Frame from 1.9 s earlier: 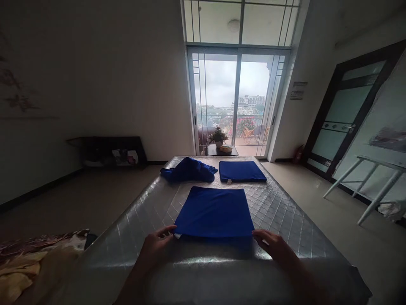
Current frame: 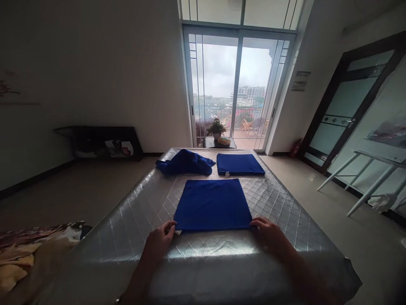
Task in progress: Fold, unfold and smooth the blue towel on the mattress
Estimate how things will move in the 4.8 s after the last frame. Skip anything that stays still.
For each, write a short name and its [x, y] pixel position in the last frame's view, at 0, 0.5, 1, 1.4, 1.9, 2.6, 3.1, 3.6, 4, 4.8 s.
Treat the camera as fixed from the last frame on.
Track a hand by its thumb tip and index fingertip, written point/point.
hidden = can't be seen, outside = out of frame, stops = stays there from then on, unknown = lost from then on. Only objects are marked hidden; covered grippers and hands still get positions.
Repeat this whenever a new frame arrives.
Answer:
left hand: [173, 225]/[177, 225] [170, 232]/[174, 231] [171, 229]/[173, 229] [238, 215]/[236, 204] [192, 216]/[189, 204] [190, 217]/[181, 206] [235, 200]/[229, 192] [196, 200]/[186, 193] [193, 201]/[183, 194] [205, 194]/[197, 187]
right hand: [257, 227]/[248, 226] [246, 222]/[245, 227] [237, 217]/[239, 205] [237, 217]/[240, 205] [237, 217]/[240, 205] [232, 197]/[237, 190] [234, 198]/[236, 190] [233, 198]/[237, 190] [232, 191]/[235, 185] [230, 187]/[233, 181]

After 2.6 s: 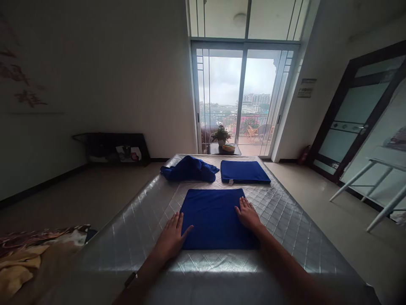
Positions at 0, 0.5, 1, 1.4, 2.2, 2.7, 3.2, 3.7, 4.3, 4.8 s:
left hand: [192, 226]/[183, 214] [239, 209]/[232, 200] [199, 208]/[189, 200] [195, 209]/[186, 200] [208, 202]/[200, 194] [226, 195]/[221, 189] [201, 193]/[194, 188] [189, 193]/[188, 189] [195, 195]/[193, 190] [197, 195]/[192, 190]
right hand: [236, 206]/[241, 198] [237, 207]/[241, 198] [237, 206]/[241, 198] [235, 199]/[239, 192] [234, 195]/[237, 188] stops

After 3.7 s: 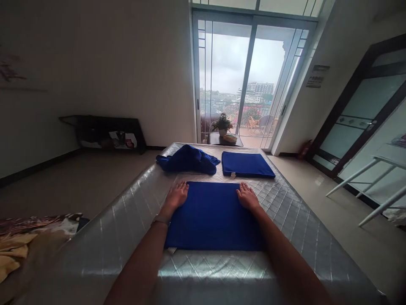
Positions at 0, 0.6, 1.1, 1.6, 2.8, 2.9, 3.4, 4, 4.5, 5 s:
left hand: [188, 186]/[186, 181] [193, 188]/[192, 183] [197, 189]/[191, 183] [249, 192]/[249, 188] [199, 185]/[192, 181] [198, 186]/[192, 181] [197, 187]/[191, 181] [242, 195]/[238, 188] [204, 192]/[198, 185] [199, 192]/[191, 185]

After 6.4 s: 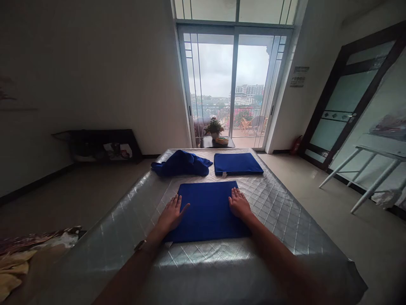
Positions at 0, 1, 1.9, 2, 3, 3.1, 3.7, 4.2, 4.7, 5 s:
left hand: [187, 206]/[180, 197] [235, 217]/[232, 204] [186, 228]/[179, 213] [184, 229]/[180, 213] [186, 234]/[179, 218] [183, 235]/[174, 219] [184, 235]/[174, 219] [205, 225]/[197, 211] [215, 220]/[209, 206] [190, 221]/[184, 208]
right hand: [229, 198]/[232, 190] [233, 212]/[234, 201] [233, 218]/[235, 206] [233, 226]/[235, 213] [235, 228]/[236, 214] [235, 228]/[236, 214] [230, 211]/[234, 200] stops

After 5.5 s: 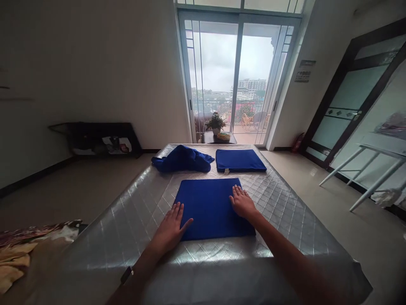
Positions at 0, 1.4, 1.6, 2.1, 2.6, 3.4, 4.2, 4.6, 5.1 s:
left hand: [191, 221]/[184, 205] [191, 205]/[184, 195] [192, 206]/[186, 194] [191, 206]/[184, 195] [212, 196]/[203, 187] [207, 187]/[202, 181] [195, 186]/[190, 180] [194, 185]/[188, 180] [230, 194]/[228, 185]
right hand: [231, 198]/[234, 189] [233, 197]/[235, 189] [233, 194]/[235, 186] [231, 186]/[233, 179] [231, 186]/[233, 179] [232, 186]/[233, 179] [232, 186]/[233, 179] [231, 189]/[233, 182] [231, 192]/[233, 184]

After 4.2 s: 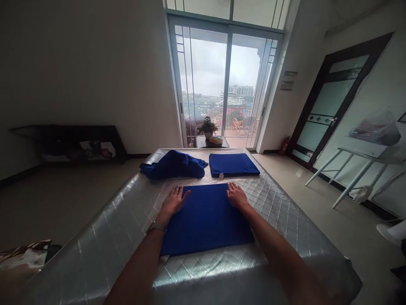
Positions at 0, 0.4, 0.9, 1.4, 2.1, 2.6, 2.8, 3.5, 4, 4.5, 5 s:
left hand: [189, 192]/[183, 186] [188, 192]/[181, 187] [226, 199]/[223, 190] [222, 198]/[218, 190] [191, 201]/[184, 193] [199, 201]/[193, 191] [226, 207]/[221, 196] [195, 213]/[189, 202] [191, 214]/[185, 203] [195, 212]/[187, 201] [240, 219]/[233, 204]
right hand: [227, 191]/[228, 184] [227, 194]/[228, 187] [226, 197]/[229, 188] [227, 196]/[229, 188] [228, 199]/[230, 190] [228, 204]/[230, 195] [229, 205]/[230, 195] [229, 205]/[230, 195] [228, 207]/[229, 196] [231, 213]/[230, 201] [234, 213]/[229, 203]

